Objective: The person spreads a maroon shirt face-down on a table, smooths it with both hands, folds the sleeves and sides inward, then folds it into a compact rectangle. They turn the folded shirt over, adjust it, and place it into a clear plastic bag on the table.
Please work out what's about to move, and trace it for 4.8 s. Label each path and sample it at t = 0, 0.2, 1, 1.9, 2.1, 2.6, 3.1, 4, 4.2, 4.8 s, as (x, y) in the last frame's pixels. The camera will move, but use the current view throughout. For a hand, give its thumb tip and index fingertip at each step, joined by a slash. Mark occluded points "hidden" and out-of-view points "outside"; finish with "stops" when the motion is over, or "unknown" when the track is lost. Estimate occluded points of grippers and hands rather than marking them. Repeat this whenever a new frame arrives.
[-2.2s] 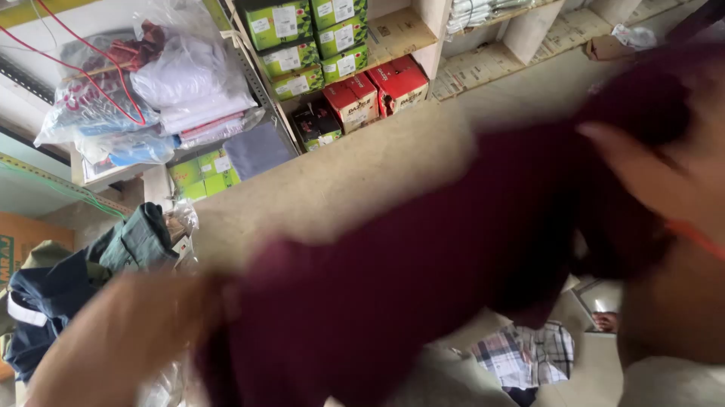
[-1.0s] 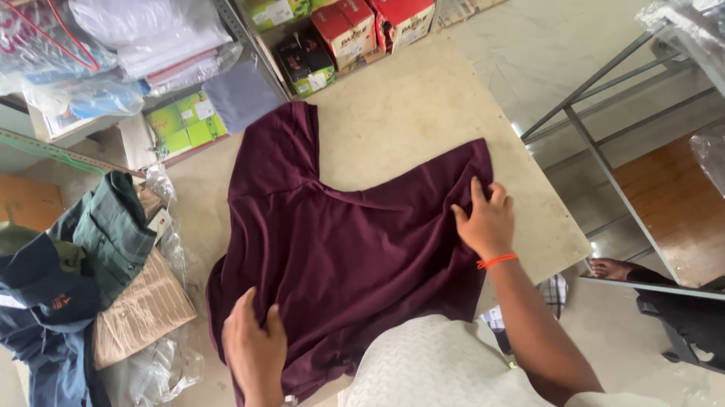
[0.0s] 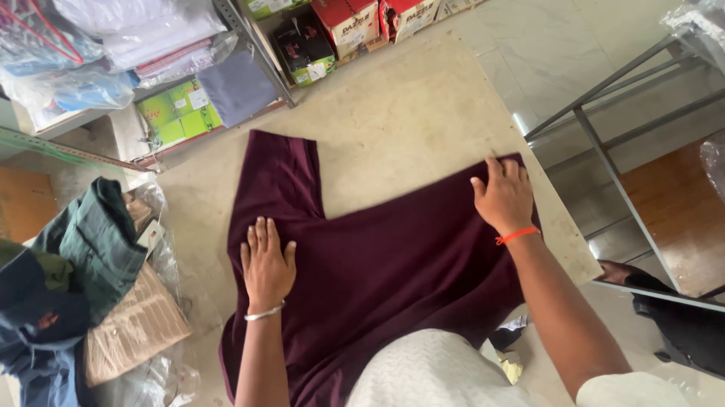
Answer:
maroon shirt: (368, 277) (362, 238) (366, 207) (362, 215) (362, 215) (362, 215) (362, 215) (362, 215) (362, 215) (357, 225)
left hand: (290, 240)/(270, 219) (287, 213)/(256, 192) (274, 185)/(242, 168) (360, 331)/(331, 307) (355, 333)/(329, 310) (351, 331)/(327, 310) (351, 335)/(329, 313) (350, 341)/(324, 314) (347, 342)/(322, 314) (335, 380)/(310, 338)
right hand: (476, 178)/(487, 163) (457, 158)/(474, 128) (439, 115)/(448, 84) (473, 328)/(468, 322) (489, 333)/(477, 326) (497, 331)/(490, 327) (481, 345)/(474, 344) (467, 341)/(462, 340) (469, 336)/(464, 338) (493, 282)/(483, 256)

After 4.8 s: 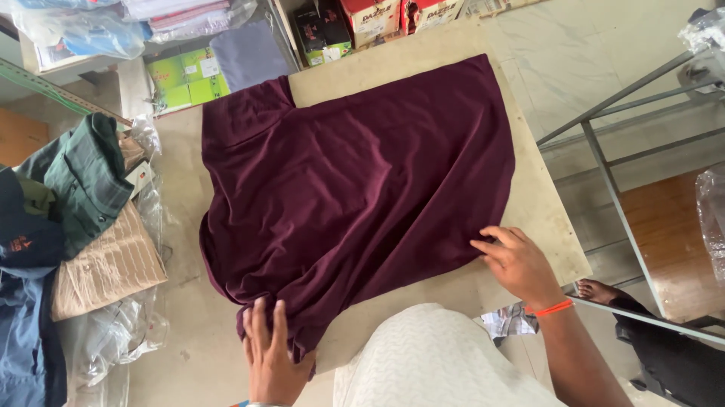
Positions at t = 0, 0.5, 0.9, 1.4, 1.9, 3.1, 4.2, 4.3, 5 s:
maroon shirt: (351, 192) (351, 197) (355, 197) (367, 219) (372, 212) (363, 203) (376, 200) (365, 206) (375, 210)
left hand: (308, 345)/(289, 298) (271, 356)/(267, 345) (291, 390)/(291, 372) (238, 261)/(239, 243) (228, 214)/(211, 200) (223, 244)/(194, 237) (289, 384)/(288, 373) outside/(304, 398) outside
right hand: (479, 266)/(473, 238) (516, 252)/(503, 242) (555, 234)/(540, 232) (504, 202)/(508, 192) (484, 138)/(509, 110) (494, 174)/(505, 138) (554, 234)/(589, 195) (546, 234)/(575, 198) (559, 256)/(579, 211)

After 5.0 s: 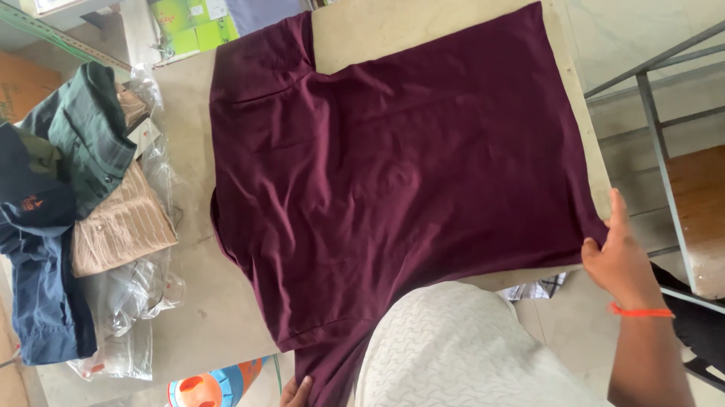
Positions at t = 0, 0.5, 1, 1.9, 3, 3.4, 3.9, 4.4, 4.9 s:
maroon shirt: (391, 179) (388, 175) (373, 178) (375, 142) (376, 149) (384, 149) stops
left hand: (315, 376)/(322, 365) (238, 296)/(240, 285) (261, 145)/(229, 119) (265, 303)/(230, 310) (205, 208)/(191, 202) (202, 203)/(193, 201) (284, 279)/(263, 289) (296, 306)/(264, 315) (277, 314)/(255, 297)
right hand: (593, 236)/(623, 187) (547, 170)/(568, 142) (471, 73)/(494, 38) (548, 213)/(594, 185) (571, 215)/(589, 193) (577, 220)/(595, 196) (579, 217)/(600, 195) (584, 214)/(601, 191) (595, 210)/(599, 192)

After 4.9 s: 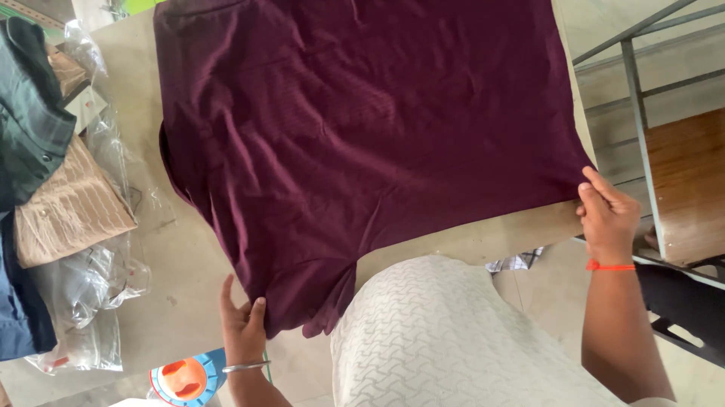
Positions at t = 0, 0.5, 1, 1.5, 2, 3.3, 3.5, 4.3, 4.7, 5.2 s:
maroon shirt: (362, 127) (353, 135) (343, 147) (348, 115) (347, 105) (353, 109) (354, 110) (374, 144) (378, 141) (372, 143)
left hand: (254, 301)/(229, 284) (236, 307)/(236, 291) (197, 321)/(204, 308) (148, 185)/(154, 174) (183, 146)/(189, 143) (303, 235)/(236, 187) (300, 229)/(236, 187) (288, 251)/(251, 212) (273, 238)/(253, 210) (252, 240)/(249, 225)
right hand: (582, 187)/(587, 168) (560, 223)/(560, 204) (568, 228)/(562, 221) (573, 130)/(569, 126) (546, 90)/(545, 86) (488, 102)/(505, 69) (490, 107)/(506, 72) (512, 174)/(533, 145) (499, 175)/(523, 146) (408, 218)/(402, 196)

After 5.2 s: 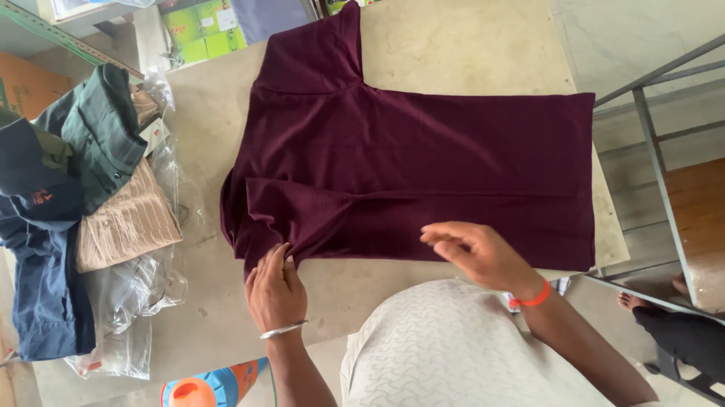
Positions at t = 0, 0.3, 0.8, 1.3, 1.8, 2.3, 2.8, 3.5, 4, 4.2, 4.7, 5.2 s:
left hand: (288, 258)/(286, 245) (331, 258)/(322, 238) (313, 244)/(309, 229) (284, 239)/(276, 232) (232, 202)/(219, 200) (239, 210)/(219, 174) (284, 261)/(242, 251) (249, 237)/(236, 242) (237, 263)/(230, 231) (300, 214)/(290, 201) (325, 195)/(319, 193) (326, 189)/(319, 194)
right hand: (436, 244)/(430, 224) (384, 256)/(368, 241) (388, 253)/(371, 226) (416, 229)/(402, 192) (427, 221)/(419, 196) (430, 221)/(422, 197) (429, 221)/(421, 197) (434, 224)/(425, 200) (454, 229)/(455, 187) (453, 234)/(451, 193) (455, 227)/(457, 184) (459, 226)/(465, 182)

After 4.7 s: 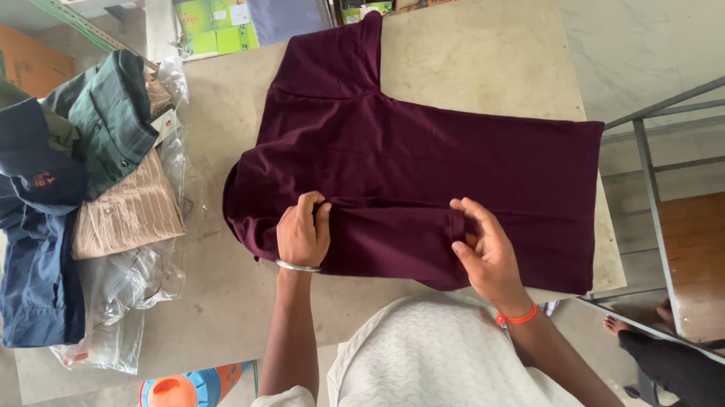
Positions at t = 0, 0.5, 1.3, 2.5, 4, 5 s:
left hand: (328, 202)/(322, 199) (328, 195)/(320, 199) (279, 227)/(269, 219) (280, 225)/(275, 214) (279, 222)/(264, 202) (390, 224)/(370, 187)
right hand: (456, 244)/(462, 201) (460, 243)/(469, 199) (418, 217)/(419, 210) (380, 220)/(383, 176) (399, 276)/(403, 209) (438, 260)/(450, 200)

